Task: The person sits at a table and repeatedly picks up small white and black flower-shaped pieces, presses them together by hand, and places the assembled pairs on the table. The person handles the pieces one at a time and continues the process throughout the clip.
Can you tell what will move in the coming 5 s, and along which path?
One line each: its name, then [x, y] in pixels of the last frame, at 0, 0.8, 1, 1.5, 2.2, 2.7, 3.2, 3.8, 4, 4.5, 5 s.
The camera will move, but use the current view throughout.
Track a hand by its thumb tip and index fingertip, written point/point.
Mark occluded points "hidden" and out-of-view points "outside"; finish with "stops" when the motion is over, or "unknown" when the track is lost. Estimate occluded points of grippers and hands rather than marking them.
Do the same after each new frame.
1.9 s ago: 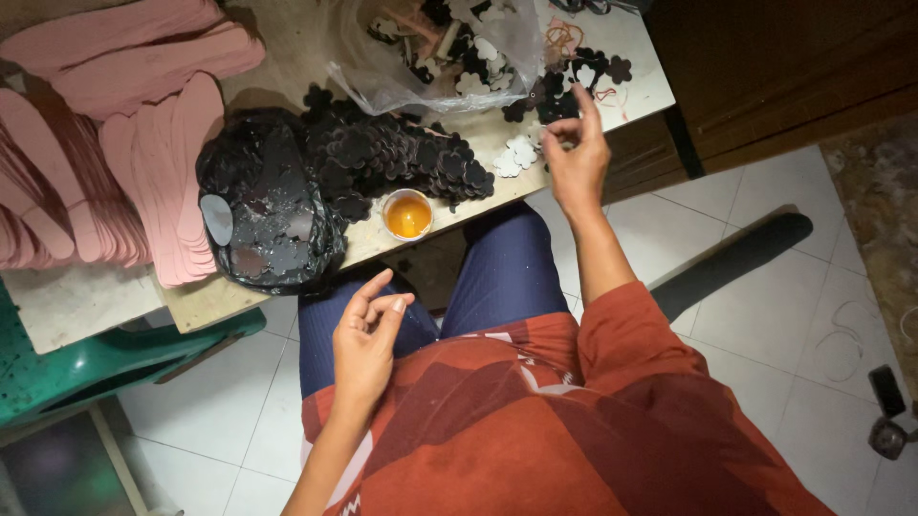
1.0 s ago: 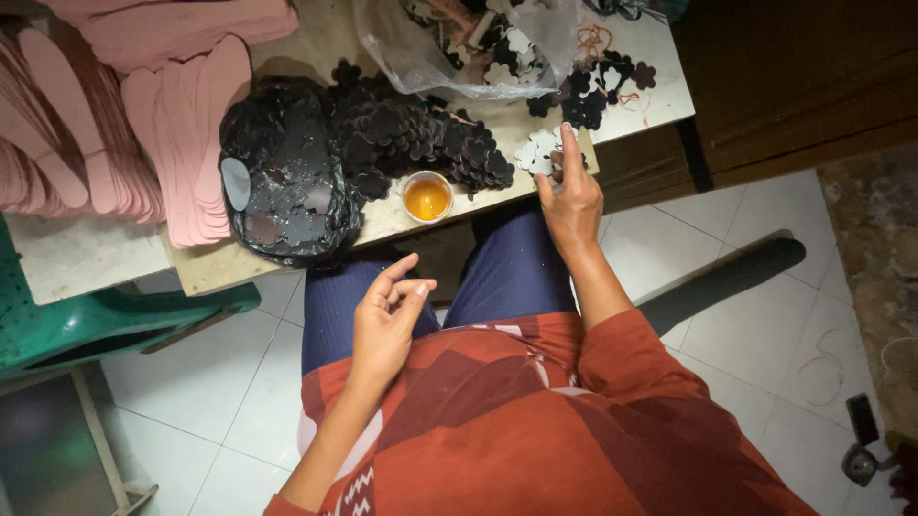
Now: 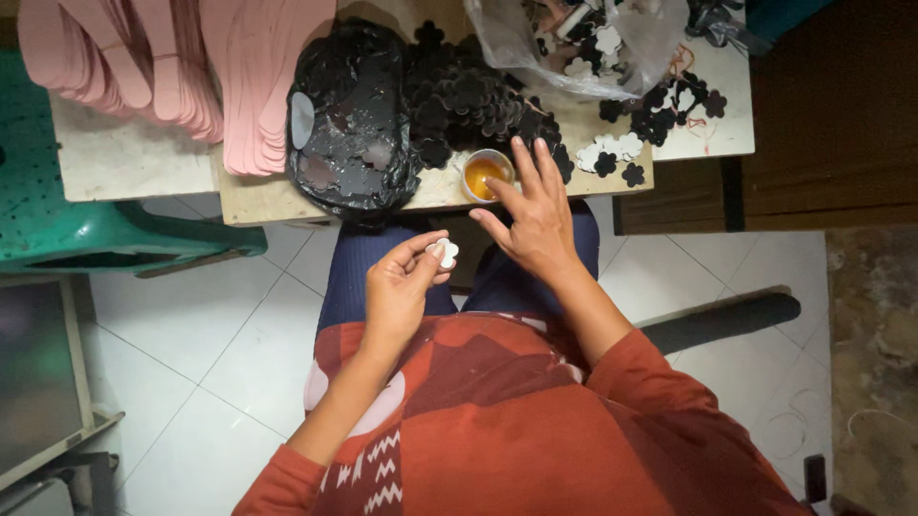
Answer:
black-and-white flower cutout: [445, 254] [439, 248] [435, 247] [436, 241] [451, 244] [453, 248] [458, 249] [466, 249] [465, 248] [474, 237] [478, 236]
dark glossy flower cutout: [376, 152] [376, 152] [376, 152] [376, 152] [376, 152] [376, 152] [376, 152] [376, 152] [376, 152] [373, 151] [360, 126]
left hand: [436, 250]/[443, 235] [431, 248]/[437, 229] [427, 248]/[430, 226] [427, 244]/[429, 218] [436, 246]/[438, 210] [437, 248]/[437, 213] [439, 248]/[439, 213] [452, 244]/[453, 211] [453, 241]/[459, 214] [364, 158]/[362, 140] [366, 122]/[363, 115]
right hand: [474, 214]/[490, 181] [465, 212]/[483, 184] [475, 208]/[495, 180] [474, 231]/[497, 210] [472, 260]/[457, 243] [475, 265]/[458, 248] [504, 257]/[485, 245] [485, 248]/[490, 218] [481, 246]/[484, 219] [494, 241]/[501, 202] [499, 243]/[505, 201]

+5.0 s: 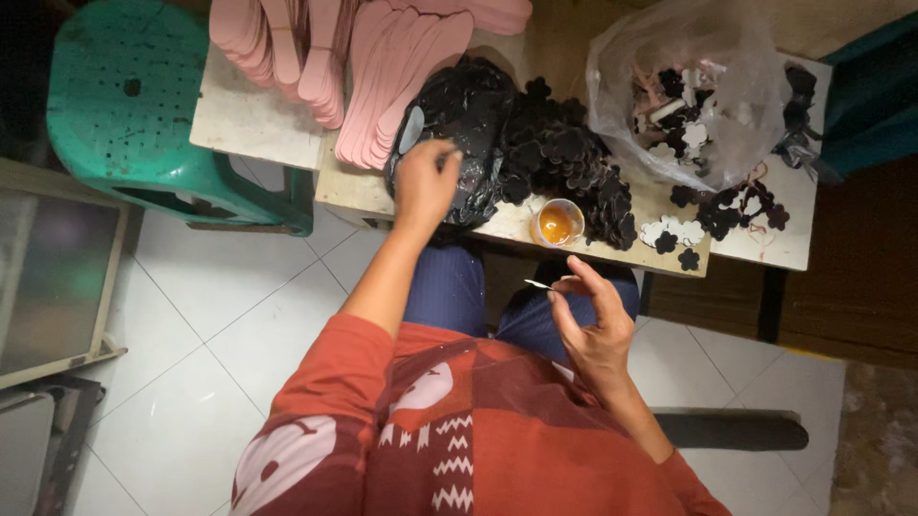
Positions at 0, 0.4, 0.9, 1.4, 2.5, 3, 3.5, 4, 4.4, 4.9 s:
black-and-white flower cutout: [538, 284] [526, 279] [505, 202] [547, 258] [520, 303] [517, 311] [518, 311] [517, 308] [512, 304] [512, 300]
dark glossy flower cutout: [458, 155] [446, 169] [470, 212] [506, 274] [528, 297] [532, 308] [536, 309] [534, 306] [530, 303] [529, 301]
left hand: [458, 152]/[456, 146] [445, 156]/[448, 153] [503, 292]/[511, 290] [493, 268]/[500, 261] [490, 269]/[514, 282] [498, 275]/[518, 291] [516, 307]/[523, 284] [515, 318]/[520, 276] [508, 309]/[514, 270] [507, 297]/[505, 262]
right hand: [555, 295]/[575, 258] [542, 289]/[563, 250] [523, 210]/[555, 171] [566, 264]/[593, 212] [547, 303]/[557, 243] [540, 307]/[548, 247] [538, 306]/[548, 246] [537, 303]/[552, 245] [545, 298]/[563, 240] [524, 312]/[550, 246]

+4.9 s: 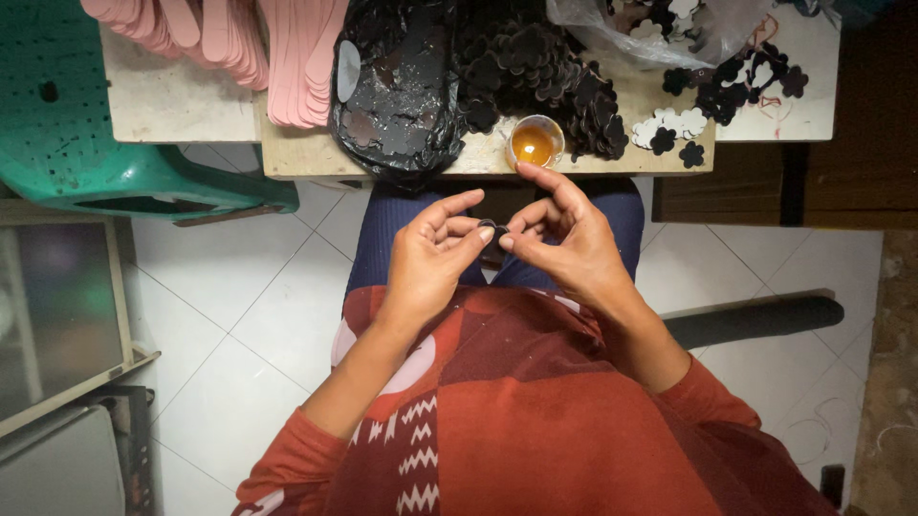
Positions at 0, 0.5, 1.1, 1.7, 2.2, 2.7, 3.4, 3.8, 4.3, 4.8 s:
black-and-white flower cutout: [492, 234] [490, 230] [489, 225] [586, 129] hidden hidden hidden hidden hidden hidden
dark glossy flower cutout: [491, 232] [489, 228] [487, 224] [586, 129] hidden hidden hidden hidden hidden hidden
black-and-white flower cutout: [663, 140] [663, 140] [663, 140] hidden hidden [658, 140] [551, 222] [474, 222] [468, 217] [471, 215]
left hand: [486, 232]/[479, 195] [483, 228]/[476, 197] [480, 229]/[474, 196] [456, 229]/[455, 201] [444, 227]/[447, 211] [460, 231]/[463, 217] [507, 230]/[514, 211] [464, 221]/[466, 205] [455, 218]/[459, 199] [455, 213]/[458, 193]
right hand: [506, 244]/[522, 166] [503, 244]/[516, 178] [503, 232]/[514, 176] [604, 132]/[635, 104] [645, 135]/[684, 101] [650, 153]/[701, 105] [552, 238]/[581, 211] [513, 187]/[535, 146] [495, 179]/[523, 150] [511, 201]/[539, 172]

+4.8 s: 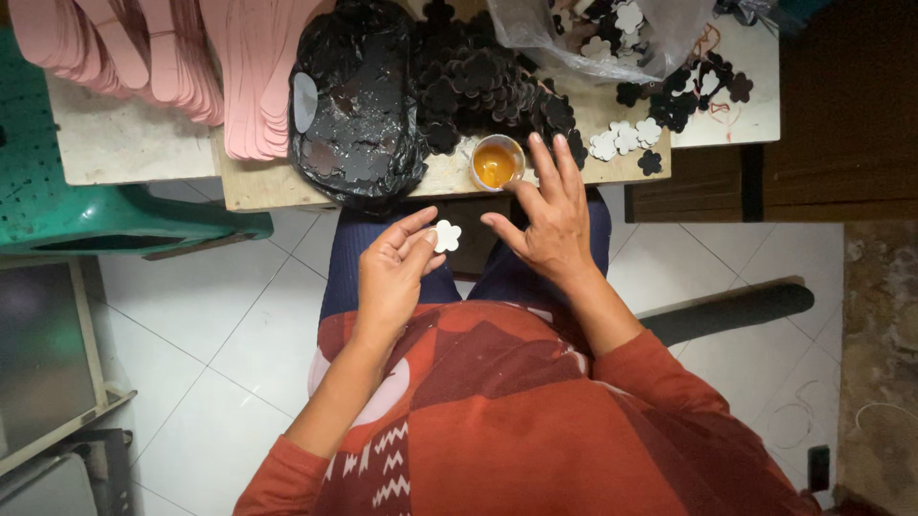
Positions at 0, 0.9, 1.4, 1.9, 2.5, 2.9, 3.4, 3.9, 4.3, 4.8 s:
black-and-white flower cutout: [445, 236] [461, 244] [462, 246] [459, 249] [455, 254] [459, 241] [474, 239] [471, 237] [478, 236] [467, 235]
dark glossy flower cutout: hidden hidden hidden hidden hidden hidden hidden [401, 69] [378, 60] [355, 144]
left hand: [430, 234]/[433, 212] [444, 239]/[445, 204] [447, 240]/[448, 206] [446, 240]/[444, 206] [452, 242]/[457, 210] [368, 170]/[371, 162] [411, 94]/[403, 41] [420, 79]/[404, 49] [385, 61]/[382, 45] [338, 135]/[332, 132]
right hand: [485, 217]/[510, 187] [492, 264]/[472, 244] [484, 264]/[466, 248] [496, 274]/[477, 262] [480, 252]/[485, 217] [491, 239]/[497, 200] [505, 244]/[512, 203] [499, 243]/[504, 202] [507, 242]/[515, 200] [497, 240]/[502, 198]

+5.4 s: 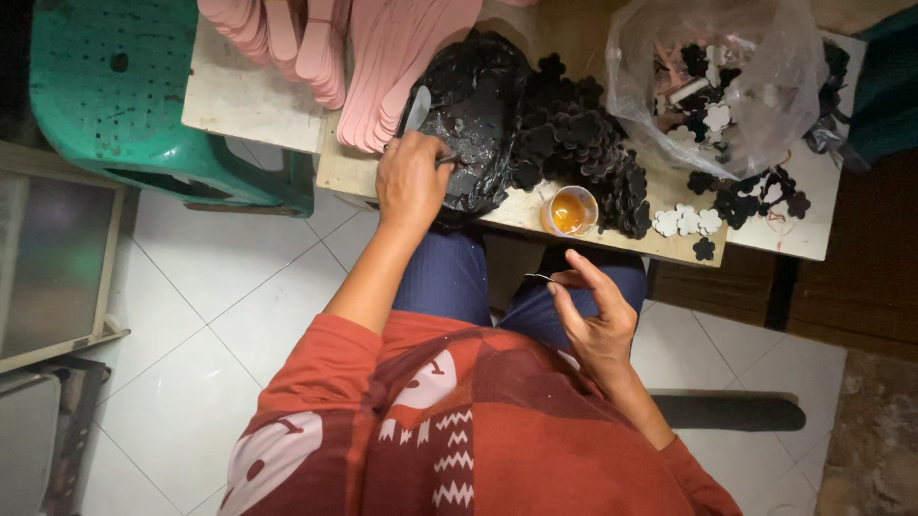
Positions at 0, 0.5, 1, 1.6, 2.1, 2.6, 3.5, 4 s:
black-and-white flower cutout: [538, 277] [530, 275] [552, 266] [528, 292] [521, 298] [519, 299] [521, 293] [519, 290]
dark glossy flower cutout: [446, 159] [454, 153] [496, 209] [515, 294] [523, 298] [523, 299] [526, 292] [525, 289]
left hand: [448, 165]/[443, 153] [432, 148]/[428, 144] [485, 200]/[490, 175] [495, 274]/[507, 243] [497, 275]/[510, 245] [499, 276]/[511, 247] [515, 288]/[510, 242] [514, 296]/[494, 236]
right hand: [554, 287]/[573, 251] [546, 286]/[565, 250] [569, 277]/[589, 228] [552, 298]/[570, 246] [544, 301]/[563, 247] stops

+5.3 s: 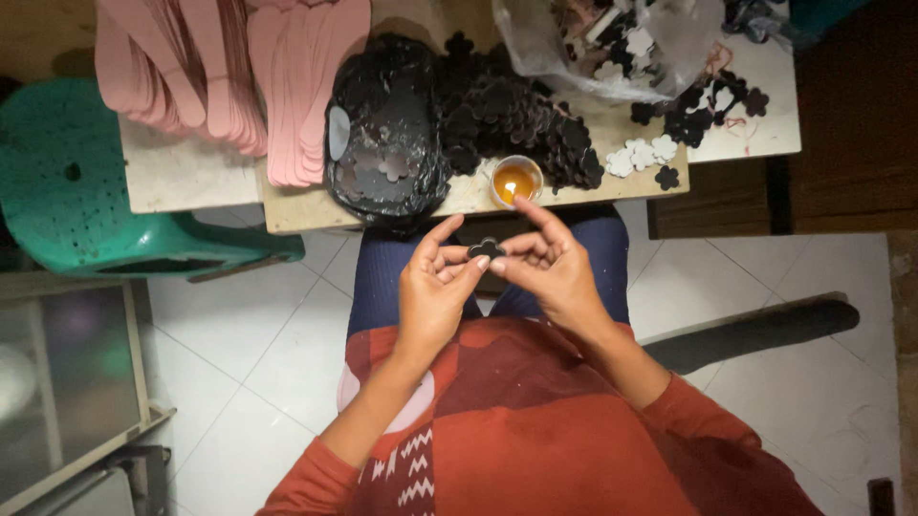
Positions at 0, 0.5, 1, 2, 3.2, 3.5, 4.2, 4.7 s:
black-and-white flower cutout: [486, 251] [497, 257] [506, 255] [516, 256] [626, 113] stops
dark glossy flower cutout: [485, 249] [496, 255] [505, 253] [515, 255] [626, 113] stops
black-and-white flower cutout: hidden hidden hidden hidden hidden [693, 158] [587, 208] [510, 255]
left hand: [481, 261]/[458, 218] [491, 253]/[482, 226] [503, 256]/[493, 229] [514, 267]/[498, 231] [482, 263]/[477, 241] [482, 266]/[478, 244] [512, 259]/[509, 233] [497, 258]/[494, 225]
right hand: [503, 264]/[520, 201] [500, 271]/[512, 208] [523, 261]/[530, 212] [533, 256]/[546, 206] [654, 158]/[715, 117] [674, 150]/[740, 107] [613, 213]/[648, 157] [543, 271]/[529, 253]

